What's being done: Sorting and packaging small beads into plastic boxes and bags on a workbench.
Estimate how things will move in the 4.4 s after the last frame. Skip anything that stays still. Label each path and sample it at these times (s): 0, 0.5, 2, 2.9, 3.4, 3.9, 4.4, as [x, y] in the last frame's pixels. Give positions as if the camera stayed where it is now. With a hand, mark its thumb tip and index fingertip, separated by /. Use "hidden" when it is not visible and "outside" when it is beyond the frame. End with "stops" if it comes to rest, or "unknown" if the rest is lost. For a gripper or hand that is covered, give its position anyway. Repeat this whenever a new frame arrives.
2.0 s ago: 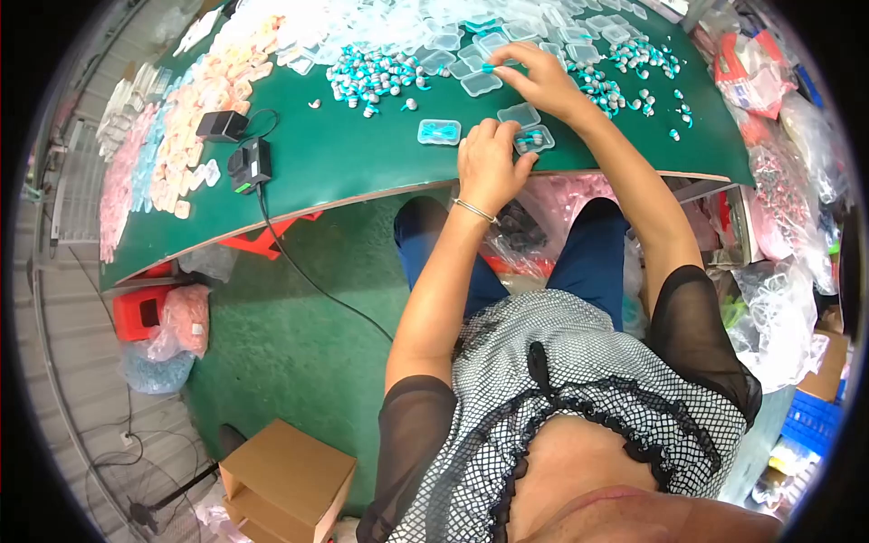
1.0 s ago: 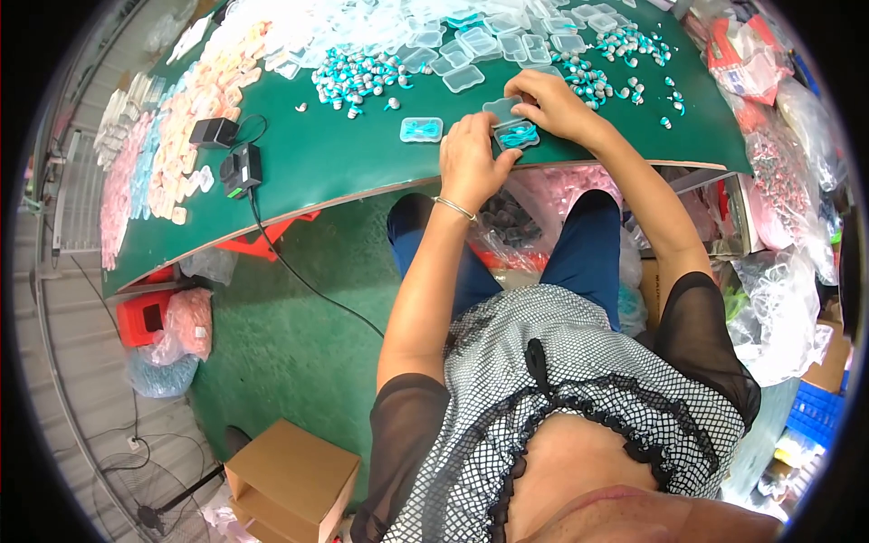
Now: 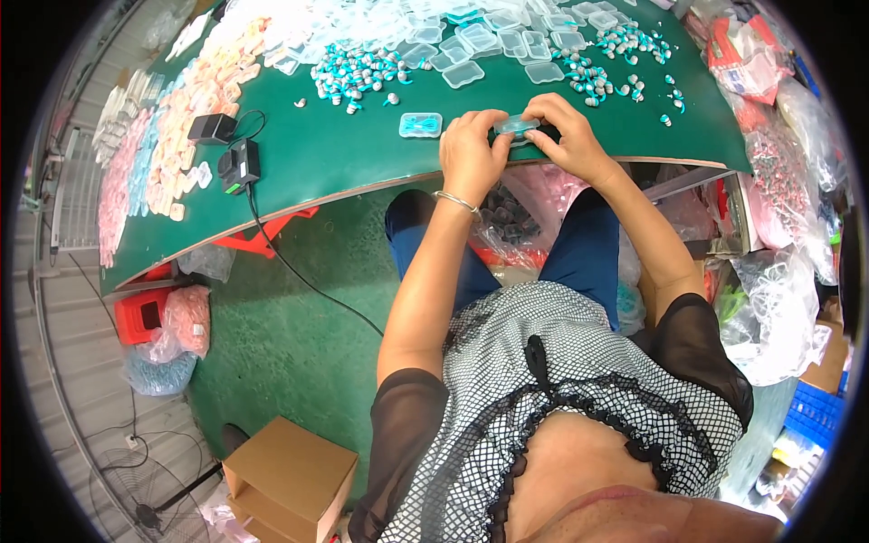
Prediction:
clear plastic box: [516, 128] [516, 133] [472, 134] [458, 140] hidden hidden hidden
clear plastic box: hidden hidden [467, 79] [497, 115] [503, 114] [501, 113] [509, 113]
left hand: [511, 136]/[502, 116] [508, 149]/[505, 122] [456, 140]/[450, 123] [400, 99]/[397, 91] [483, 125]/[494, 120] [500, 135]/[495, 113] [513, 139]/[500, 112]
right hand: [531, 134]/[527, 116] [535, 145]/[529, 127] [484, 94]/[483, 87] [582, 97]/[583, 89] [527, 125]/[521, 114] [511, 78]/[506, 71] [481, 34]/[476, 33]

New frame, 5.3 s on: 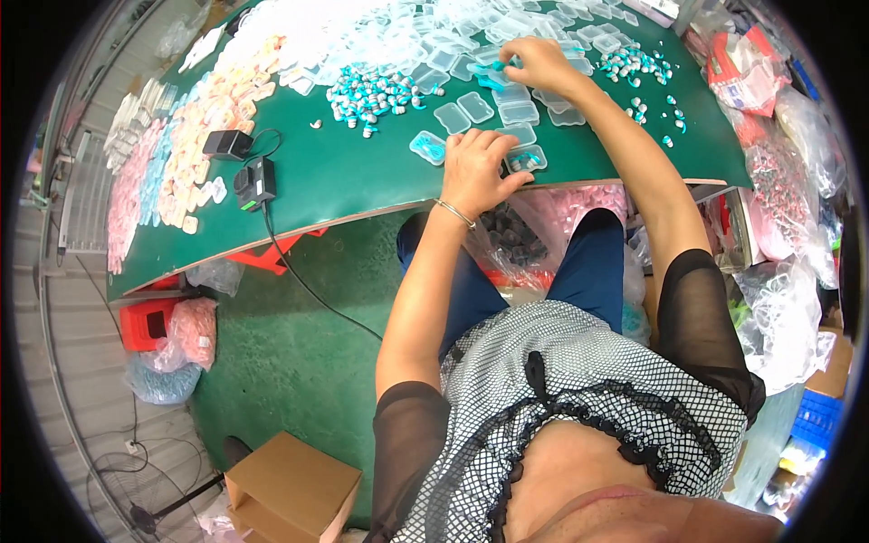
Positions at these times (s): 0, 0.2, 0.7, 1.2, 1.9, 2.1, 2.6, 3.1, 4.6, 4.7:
clear plastic box: [428, 147] [428, 147] [428, 147] [428, 147] [428, 147] [428, 147] [428, 147] [393, 144] [380, 145] [380, 145]
clear plastic box: [523, 148] [517, 149] [517, 154] [520, 152] [525, 153] [527, 150] [513, 151] [464, 155] [450, 155] [450, 155]
clear plastic box: [515, 103] [515, 103] [515, 103] [515, 103] [515, 103] [515, 103] [515, 103] [511, 105] [511, 154] [511, 154]
small teal plastic piece: [497, 65] [508, 91] [513, 153] hidden hidden hidden hidden hidden hidden hidden
left hand: [527, 176]/[515, 145] [520, 181]/[508, 139] [524, 180]/[511, 137] [523, 181]/[509, 148] [522, 163]/[512, 142] [520, 159]/[513, 144] [501, 161]/[501, 142] [455, 166]/[454, 146] [437, 105]/[439, 94] [437, 102]/[437, 93]
right hand: [512, 69]/[503, 61] [521, 99]/[517, 84] [527, 160]/[522, 145] [529, 132]/[525, 119] [534, 162]/[530, 141] [531, 158]/[529, 139] [522, 161]/[516, 138] [521, 123]/[518, 103] [515, 88]/[512, 78] [513, 87]/[510, 77]

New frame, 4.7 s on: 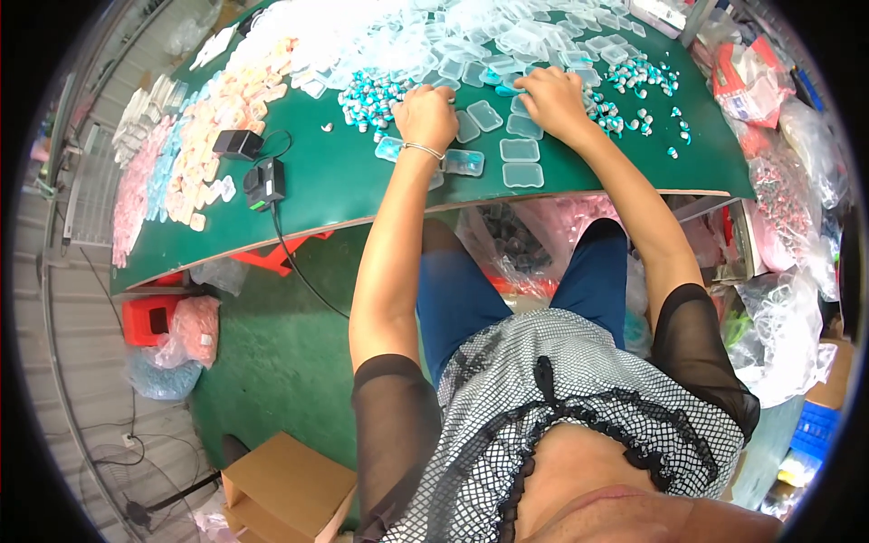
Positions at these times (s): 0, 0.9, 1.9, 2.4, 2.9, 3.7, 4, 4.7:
small teal plastic piece: hidden hidden hidden hidden [498, 74] [515, 165] [517, 168] hidden
left hand: [448, 108]/[448, 100] [482, 140]/[492, 135] [512, 182]/[513, 168] [511, 190]/[512, 161] [516, 189]/[514, 153] [516, 193]/[503, 136] [515, 193]/[508, 145] [515, 193]/[511, 169]
right hand: [523, 96]/[520, 86] [599, 141]/[601, 134] [540, 178]/[535, 171] [524, 112]/[517, 105] [514, 87]/[509, 88] [527, 171]/[524, 157] [532, 170]/[527, 160] [531, 146]/[527, 135]

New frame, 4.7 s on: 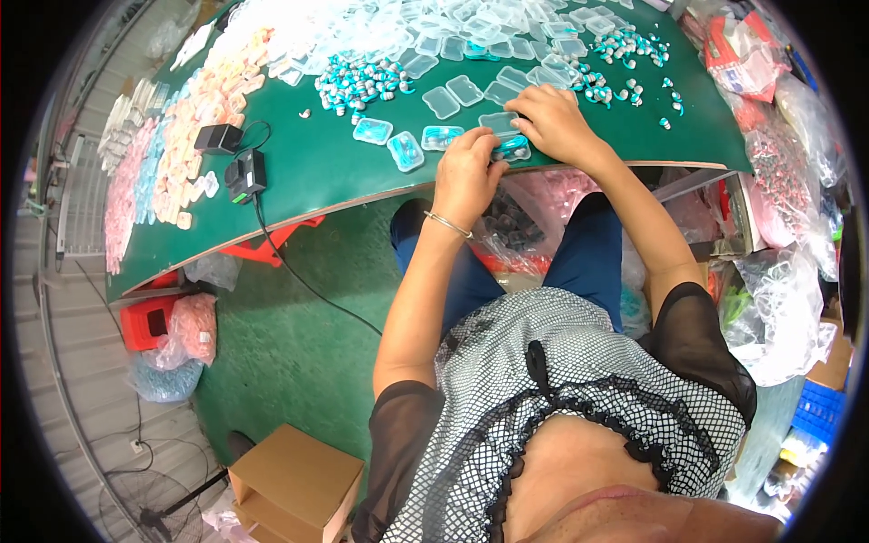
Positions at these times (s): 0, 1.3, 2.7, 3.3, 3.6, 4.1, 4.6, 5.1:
clear plastic box: [506, 137] [516, 143] [458, 134] [449, 138] stops
clear plastic box: [452, 96] [452, 96] [505, 125] stops
left hand: [501, 168]/[496, 143] [509, 158]/[502, 139] [446, 126]/[430, 106] [430, 94]/[423, 91] [466, 115]/[464, 100] [501, 146]/[498, 131] [517, 146]/[504, 131] [519, 157]/[505, 130]
right hand: [516, 119]/[511, 108] [526, 151]/[519, 133] [500, 149]/[507, 137] [584, 87]/[582, 81] [594, 91]/[592, 83] [586, 100]/[582, 91] [590, 100]/[584, 94] [588, 108]/[579, 98]

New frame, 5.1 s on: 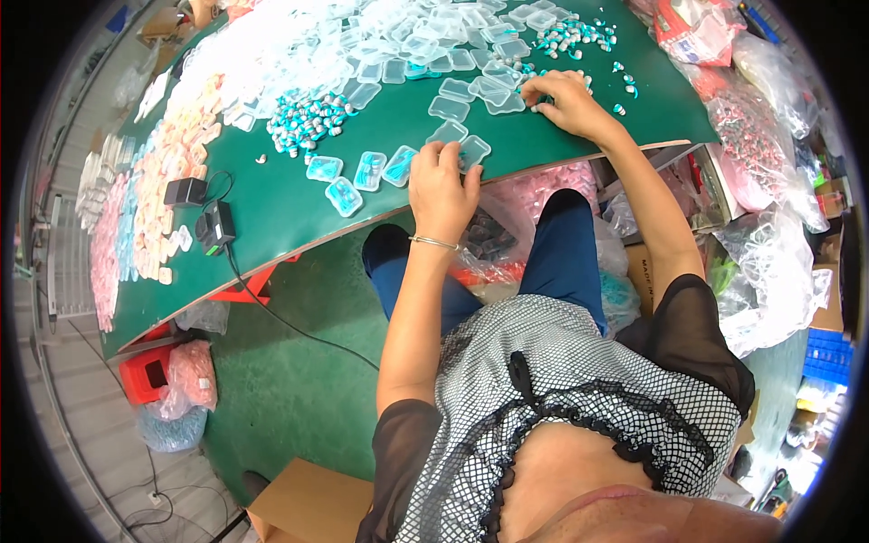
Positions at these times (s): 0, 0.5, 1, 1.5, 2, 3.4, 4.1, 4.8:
small teal plastic piece: hidden hidden hidden [421, 68] [420, 74] [466, 156] hidden hidden
right hand: [540, 108]/[528, 99] [537, 111]/[535, 98] [489, 152]/[487, 138] [441, 81]/[441, 77] [435, 71]/[428, 70] [488, 154]/[482, 147] [470, 124]/[458, 114] [489, 153]/[479, 133]

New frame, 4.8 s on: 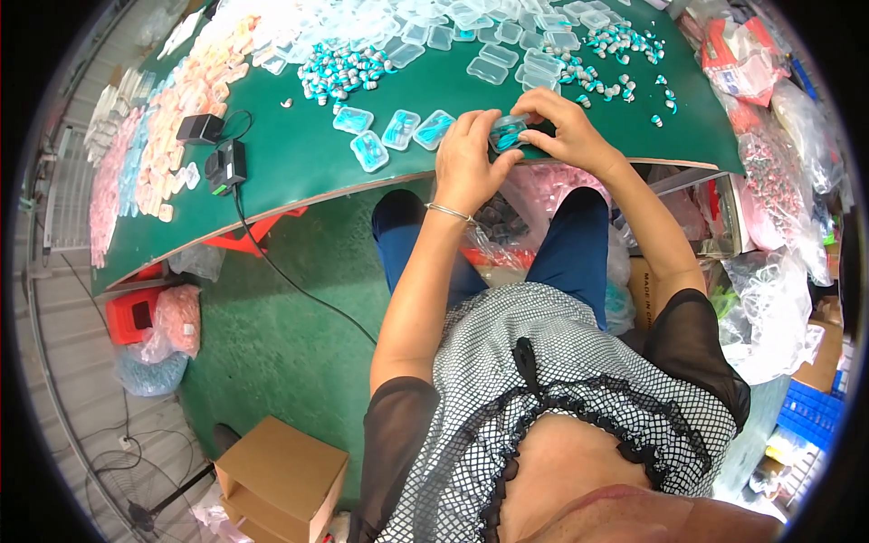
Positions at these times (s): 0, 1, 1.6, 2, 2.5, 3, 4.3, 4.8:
clear plastic box: [508, 132] [512, 137] [508, 132] [501, 134] [498, 133] [490, 135] [482, 132] [475, 129]
left hand: [510, 153]/[499, 116] [500, 158]/[506, 131] [502, 142]/[495, 125] [498, 148]/[487, 126] [497, 148]/[485, 123] [482, 130]/[483, 121] [485, 151]/[478, 131] [481, 142]/[470, 115]
right hand: [523, 135]/[517, 112] [524, 148]/[518, 125] [514, 139]/[506, 119] [509, 146]/[498, 122] [511, 149]/[495, 118] [507, 152]/[493, 114] [502, 107]/[497, 86] [484, 76]/[496, 49]

